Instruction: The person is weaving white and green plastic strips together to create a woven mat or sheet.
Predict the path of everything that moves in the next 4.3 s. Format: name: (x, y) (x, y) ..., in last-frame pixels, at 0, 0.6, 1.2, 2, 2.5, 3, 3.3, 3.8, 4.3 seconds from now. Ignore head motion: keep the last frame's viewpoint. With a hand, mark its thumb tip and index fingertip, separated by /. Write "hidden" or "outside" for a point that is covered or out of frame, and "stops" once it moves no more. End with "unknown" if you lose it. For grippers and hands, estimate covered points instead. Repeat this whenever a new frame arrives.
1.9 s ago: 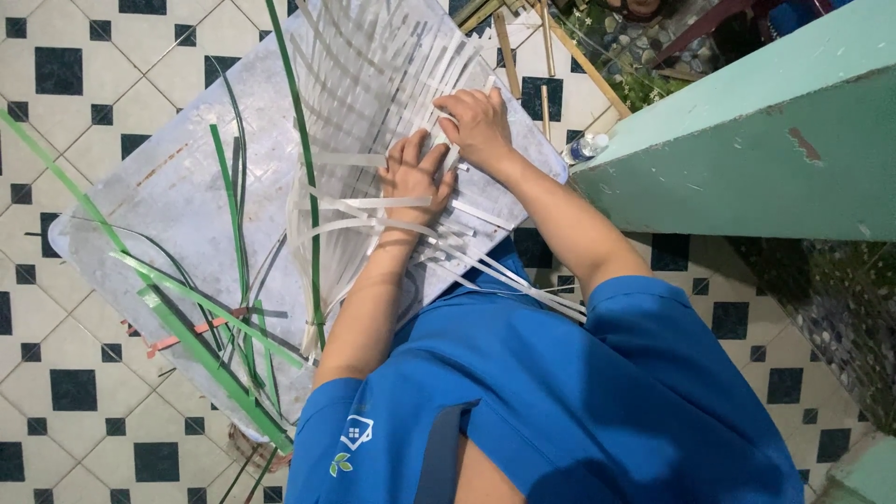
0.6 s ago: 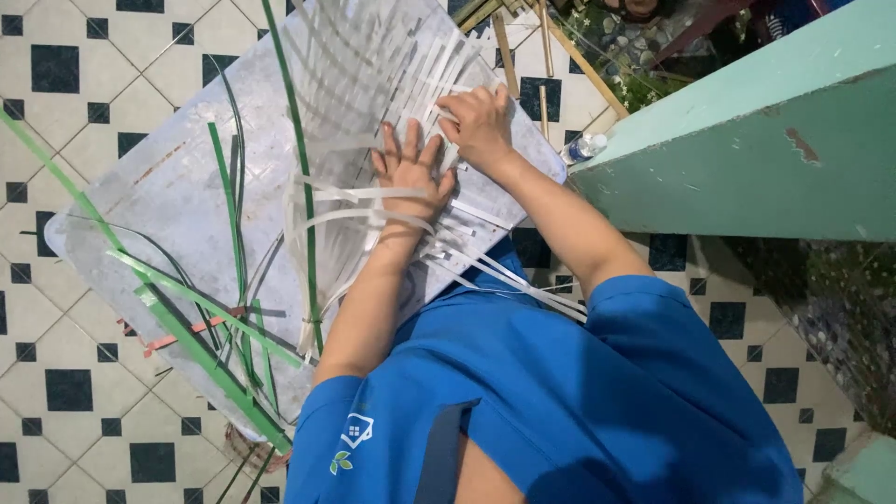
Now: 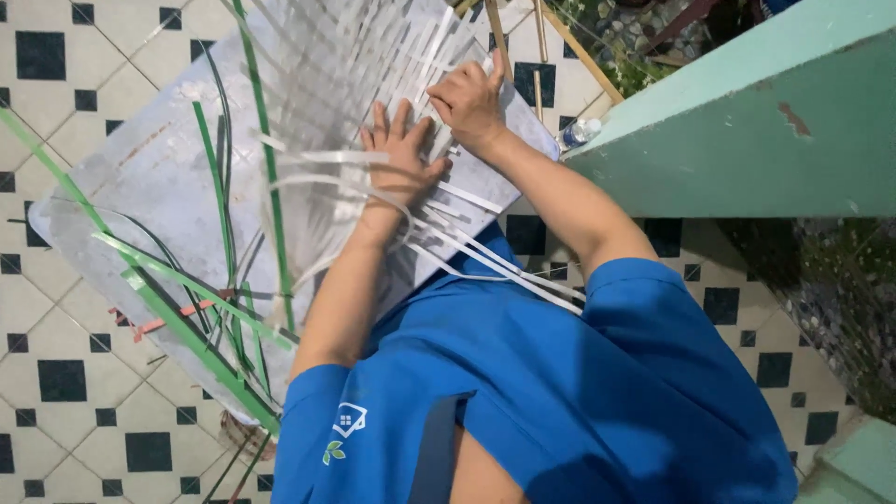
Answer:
white woven plastic mat with green edge strip: (358, 105) (354, 123) (352, 135) (352, 131) (347, 129) (347, 131) (334, 133) (342, 131) (341, 129)
left hand: (447, 161)/(429, 119) (439, 185)/(426, 145) (439, 184)/(426, 142) (435, 179)/(425, 140) (423, 171)/(424, 138) (440, 181)/(425, 146) (425, 188)/(406, 158) (423, 196)/(404, 159) (405, 188)/(411, 158)
right hand: (428, 93)/(430, 96) (446, 135)/(439, 119) (442, 128)/(442, 125) (421, 123)/(419, 132) (439, 139)/(433, 129) (446, 177)/(440, 163) (434, 156)/(434, 149) (467, 139)/(442, 137) (469, 124)/(483, 90)

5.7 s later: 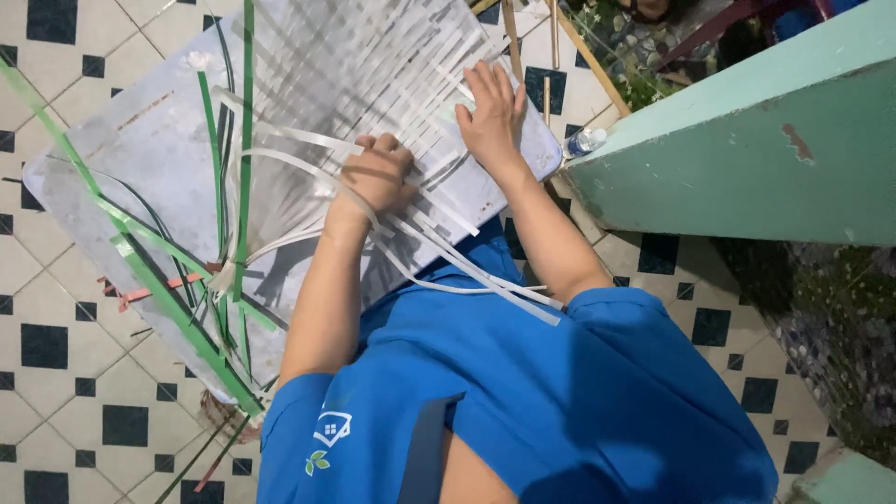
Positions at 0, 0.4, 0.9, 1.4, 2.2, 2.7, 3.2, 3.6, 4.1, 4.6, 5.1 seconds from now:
left hand: (414, 187)/(403, 164) (443, 183)/(426, 125) (432, 161)/(415, 146) (395, 153)/(384, 122) (336, 166)/(296, 119) (337, 166)/(306, 136) (254, 175)/(240, 126) (289, 156)/(257, 153) (264, 185)/(257, 148) (259, 160)/(249, 129) (263, 153)/(247, 123)
right hand: (460, 104)/(465, 69) (459, 105)/(456, 87) (414, 123)/(412, 98) (415, 143)/(425, 141) (410, 164)/(412, 145) (407, 161)/(411, 136) (415, 152)/(422, 146) (410, 159)/(415, 140) (416, 180)/(410, 149) stops

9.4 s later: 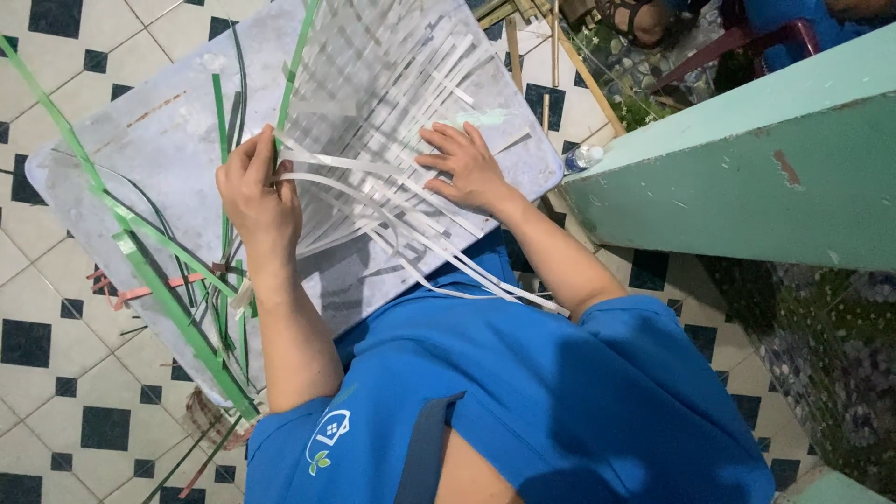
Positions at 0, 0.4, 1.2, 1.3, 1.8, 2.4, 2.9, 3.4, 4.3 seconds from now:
white woven plastic mat with green edge strip: (370, 115) (369, 115) (359, 128) (358, 130) (352, 132) (381, 110) (376, 113) stops
left hand: (286, 160)/(271, 130) (286, 160)/(270, 130) (254, 159)/(245, 132) (255, 154)/(253, 131) (280, 157)/(259, 133) (283, 150)/(287, 154) (272, 139)/(265, 128) (288, 142)/(280, 125) (250, 143)/(250, 122)

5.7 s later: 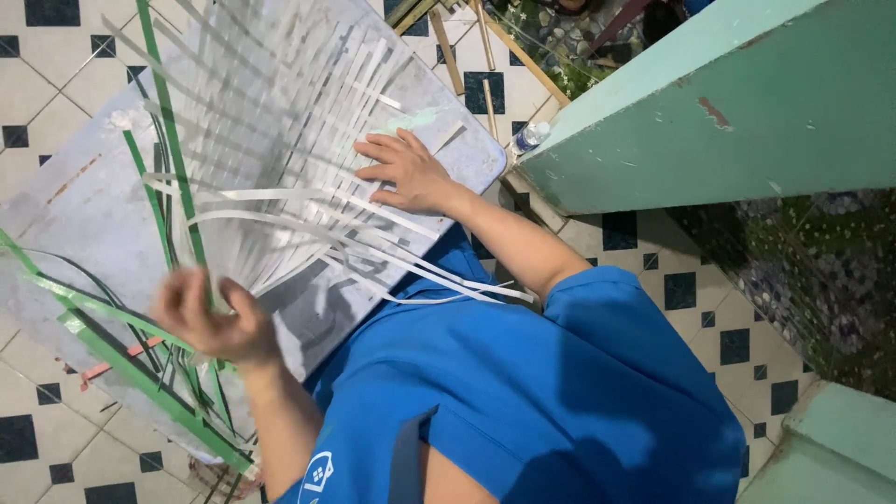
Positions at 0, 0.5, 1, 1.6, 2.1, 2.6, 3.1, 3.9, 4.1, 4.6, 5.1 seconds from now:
white woven plastic mat with green edge strip: (291, 140) (288, 145) (293, 144) (289, 145) (290, 160) (291, 160) (294, 163) (289, 174) (292, 169) (293, 164) (299, 161)
left hand: (215, 278)/(202, 268) (346, 239)/(338, 230) (363, 234)/(346, 203) (372, 238)/(347, 203) (370, 237)/(343, 200) (368, 237)/(343, 198) (369, 237)/(345, 199) (352, 223)/(336, 196) (347, 218)/(338, 196) (338, 207)/(333, 196) (338, 209)/(336, 199)
right hand: (372, 199)/(356, 178) (363, 200)/(356, 173) (364, 200)/(356, 174) (362, 203)/(359, 173) (367, 186)/(368, 168) (367, 181)/(367, 168) (366, 181)/(367, 168) (371, 196)/(361, 180) (371, 188)/(365, 174) (355, 182)/(362, 171) (395, 190)/(375, 161)

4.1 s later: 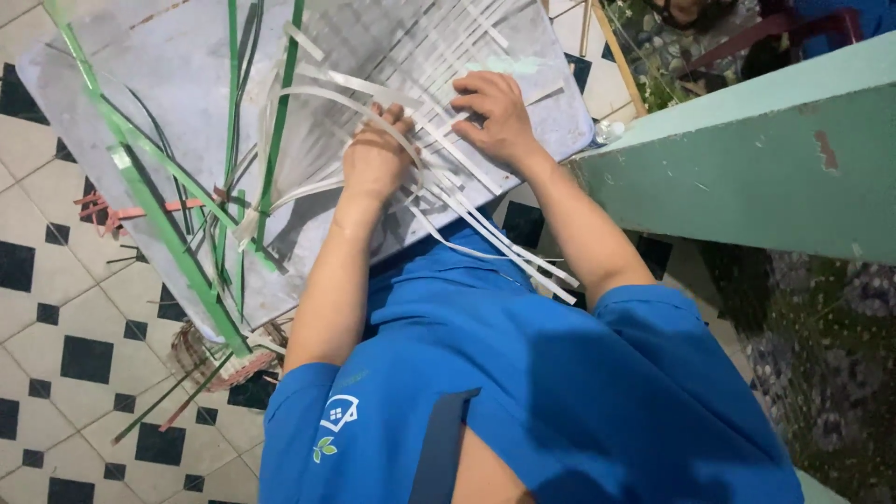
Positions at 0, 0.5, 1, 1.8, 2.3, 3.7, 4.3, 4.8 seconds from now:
white woven plastic mat with green edge strip: (381, 78) (385, 73) (389, 73) (384, 53) (389, 50) (391, 49) (390, 43) (384, 35)
left hand: (414, 148)/(412, 124) (410, 134)/(409, 121) (409, 136)/(410, 125) (428, 158)/(419, 129) (416, 152)/(420, 126) (411, 142)/(422, 121) (420, 139)/(422, 125) (425, 133)/(420, 102)
right hand: (453, 124)/(452, 106) (442, 110)/(450, 103) (472, 135)/(465, 98) (456, 101)/(471, 96) (457, 96)/(470, 95) (439, 131)/(430, 111) (428, 127)/(428, 109) (422, 124)/(427, 106)

